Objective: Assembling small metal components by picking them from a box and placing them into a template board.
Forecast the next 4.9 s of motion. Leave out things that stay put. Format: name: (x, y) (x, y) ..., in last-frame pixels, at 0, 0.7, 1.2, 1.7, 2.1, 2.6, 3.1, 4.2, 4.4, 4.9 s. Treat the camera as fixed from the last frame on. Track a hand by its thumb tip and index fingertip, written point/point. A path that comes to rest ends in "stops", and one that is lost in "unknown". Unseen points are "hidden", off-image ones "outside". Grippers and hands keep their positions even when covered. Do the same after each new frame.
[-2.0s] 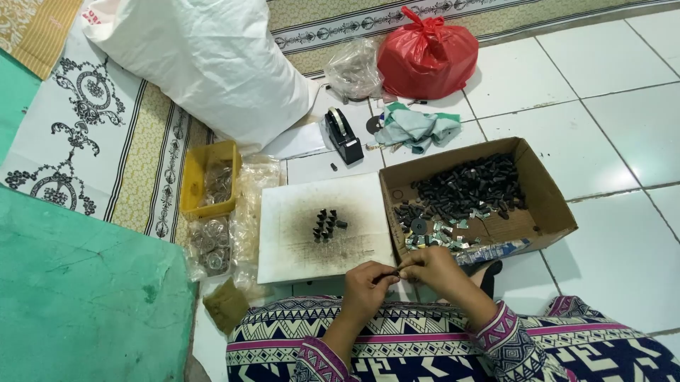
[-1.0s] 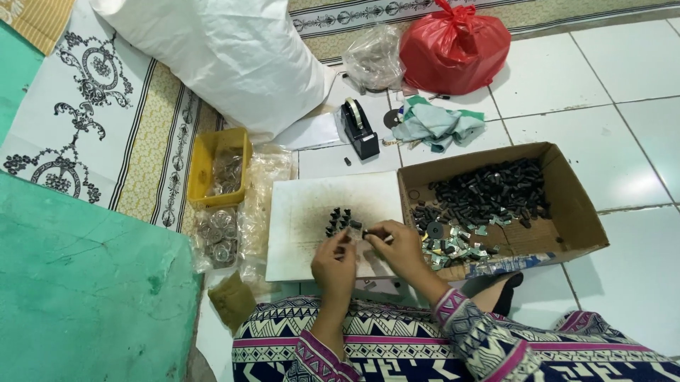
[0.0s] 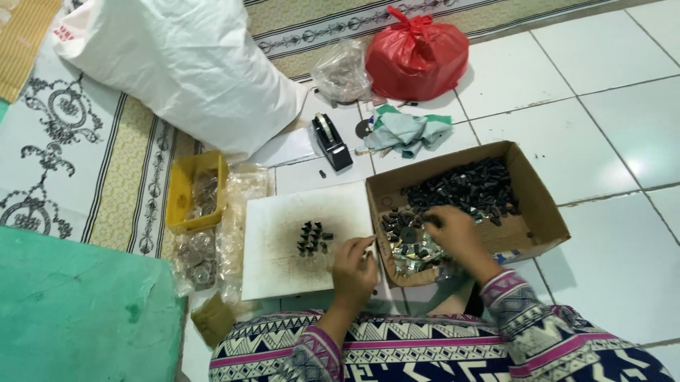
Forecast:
small black component with metal clip: hidden hidden hidden hidden hidden (399, 251) (384, 280) (383, 271) (389, 276) (391, 276)
left hand: (368, 252)/(373, 238) (446, 248)/(438, 231) (438, 245)/(432, 235) (435, 254)/(431, 238) (439, 245)/(436, 228) (390, 289)/(386, 267) (381, 293)/(379, 287) (383, 279)/(378, 272) (389, 285)/(382, 277) (390, 285)/(385, 279)
right hand: (430, 227)/(430, 214) (451, 226)/(456, 210) (455, 230)/(450, 221) (457, 234)/(450, 224) (443, 235)/(437, 225) (408, 260)/(402, 249) (387, 282)/(385, 281) (391, 277)/(385, 274) (394, 284)/(392, 283) (396, 283)/(395, 279)

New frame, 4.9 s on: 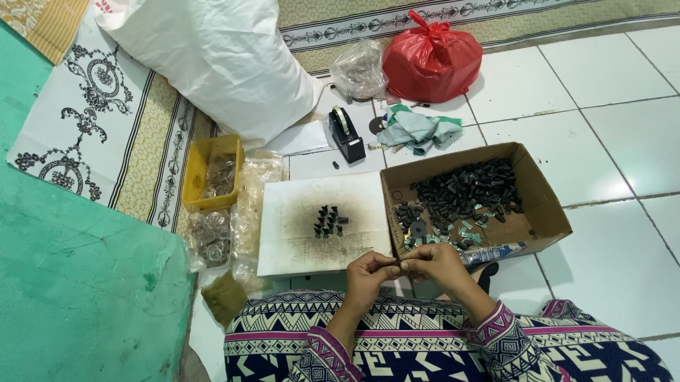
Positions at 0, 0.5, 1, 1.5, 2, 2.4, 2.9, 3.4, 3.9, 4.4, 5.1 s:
small black component with metal clip: (397, 262) (388, 248) (359, 223) (343, 221) stops
small black component with metal clip: hidden hidden hidden hidden hidden hidden hidden hidden (440, 213) (399, 248) (382, 259)
left hand: (398, 268)/(394, 262) (388, 253)/(385, 248) (325, 222)/(325, 213) (327, 222)/(325, 210) (328, 224)/(327, 212) (372, 234)/(376, 224) (441, 235)/(446, 220) (430, 220)/(432, 213) (439, 215)/(439, 210) (401, 257)/(401, 248) (382, 267)/(383, 257)
right hand: (405, 266)/(403, 262) (391, 257)/(393, 248) (363, 223)/(362, 218) (349, 225)/(348, 220) (347, 228)/(345, 218) (401, 216)/(399, 207) (465, 223)/(462, 217) (460, 225)/(449, 219) (447, 216)/(445, 213) (408, 248)/(403, 247) (390, 260)/(390, 258)

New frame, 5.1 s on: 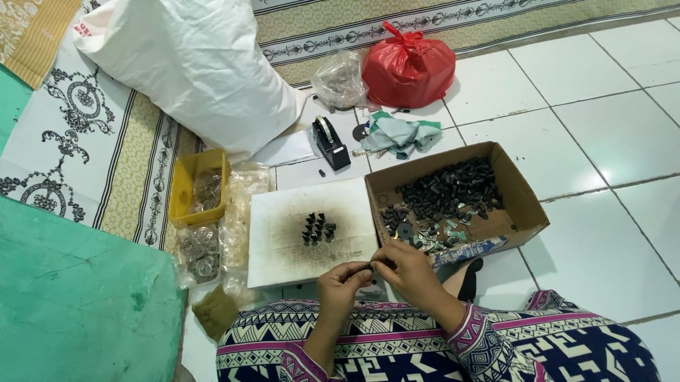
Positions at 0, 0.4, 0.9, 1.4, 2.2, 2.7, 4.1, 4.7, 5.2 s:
small black component with metal clip: (369, 265) (367, 262) (346, 228) (337, 218) stops
small black component with metal clip: hidden hidden hidden hidden hidden (439, 213) (435, 218) (407, 213) (364, 264)
left hand: (369, 274)/(369, 263) (366, 270)/(366, 260) (334, 233)/(334, 222) (331, 224)/(334, 211) (414, 230)/(420, 220) (430, 221)/(433, 209) (429, 234)/(426, 226) (413, 229)/(405, 219) (365, 271)/(362, 262)
right hand: (375, 266)/(375, 263) (372, 262)/(371, 262) (351, 228)/(352, 223) (339, 223)/(338, 218) (440, 212)/(440, 205) (442, 218)/(439, 211) (441, 222)/(441, 219) (406, 223)/(408, 207) (372, 264)/(370, 265)

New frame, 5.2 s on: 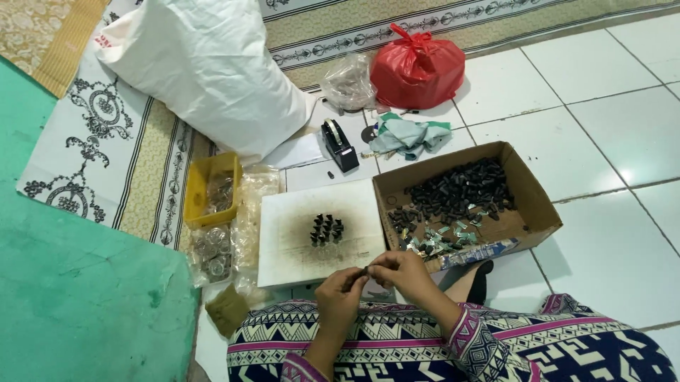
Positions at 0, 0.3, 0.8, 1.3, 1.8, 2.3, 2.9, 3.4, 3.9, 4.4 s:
small black component with metal clip: (364, 272) (371, 269) (374, 266) (376, 273) (379, 275) (377, 271) (364, 252) (354, 226) (343, 223) (354, 221)
left hand: (365, 279)/(362, 270) (367, 276)/(367, 268) (368, 276)/(369, 266) (370, 280)/(372, 271) (372, 281)/(375, 271) (371, 275)/(371, 270) (354, 258)/(355, 253) (319, 224)/(321, 215) (319, 218)/(322, 207) (341, 226)/(344, 216)
right hand: (372, 272)/(370, 273) (376, 270)/(374, 271) (378, 265)/(375, 263) (383, 272)/(382, 270) (383, 276)/(381, 273) (383, 272)/(381, 270) (364, 260)/(365, 251) (352, 228)/(353, 220) (343, 223)/(340, 216) (353, 223)/(346, 212)

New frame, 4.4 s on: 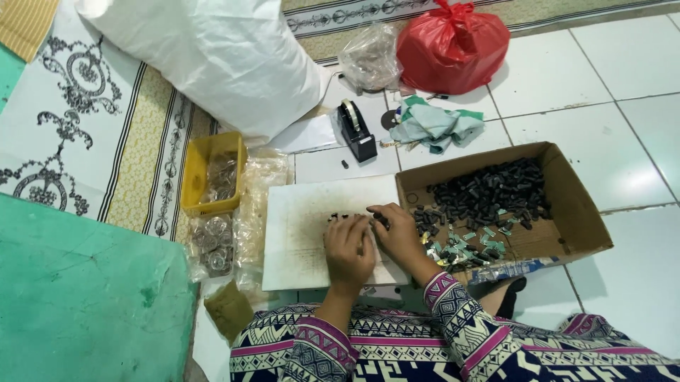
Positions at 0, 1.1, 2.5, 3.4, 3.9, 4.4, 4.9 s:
small black component with metal clip: (373, 218) (358, 216) stops
left hand: (366, 230)/(371, 219) (476, 242)/(476, 238) (412, 287)/(407, 278) (408, 283)/(403, 277) (409, 286)/(406, 281) (410, 291)/(408, 285) (413, 295)/(410, 290)
right hand: (375, 223)/(368, 210) (522, 216)/(521, 223) (414, 278)/(411, 274) (414, 273)/(412, 271) (415, 281)/(413, 280) (417, 285)/(417, 284) (413, 287)/(420, 287)

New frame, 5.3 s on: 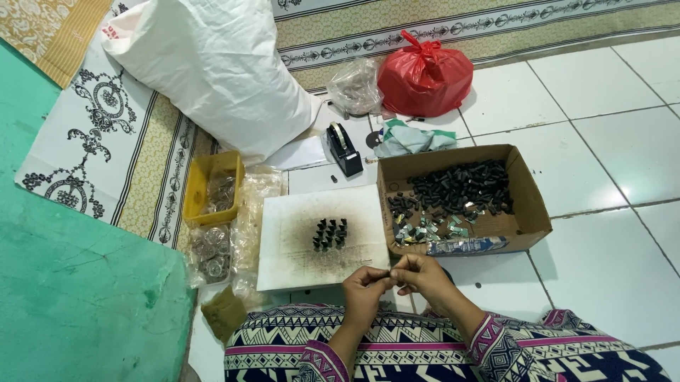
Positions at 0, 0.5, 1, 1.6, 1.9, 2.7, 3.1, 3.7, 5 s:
small black component with metal clip: (388, 273) (383, 266) (356, 243) (360, 242) (353, 240) stops
left hand: (391, 282)/(388, 276) (386, 273)/(382, 268) (347, 255)/(342, 242) (357, 253)/(354, 241) (410, 250)/(417, 237) (422, 229)/(421, 219) (422, 218)/(418, 206) (424, 243)/(419, 238) (424, 247)/(420, 238)
right hand: (394, 275)/(396, 275) (391, 265)/(387, 267) (360, 245)/(358, 241) (361, 253)/(362, 237) (434, 211)/(435, 204) (430, 208)/(431, 202) (424, 215)/(423, 211) (453, 232)/(452, 228) (464, 225)/(464, 227)

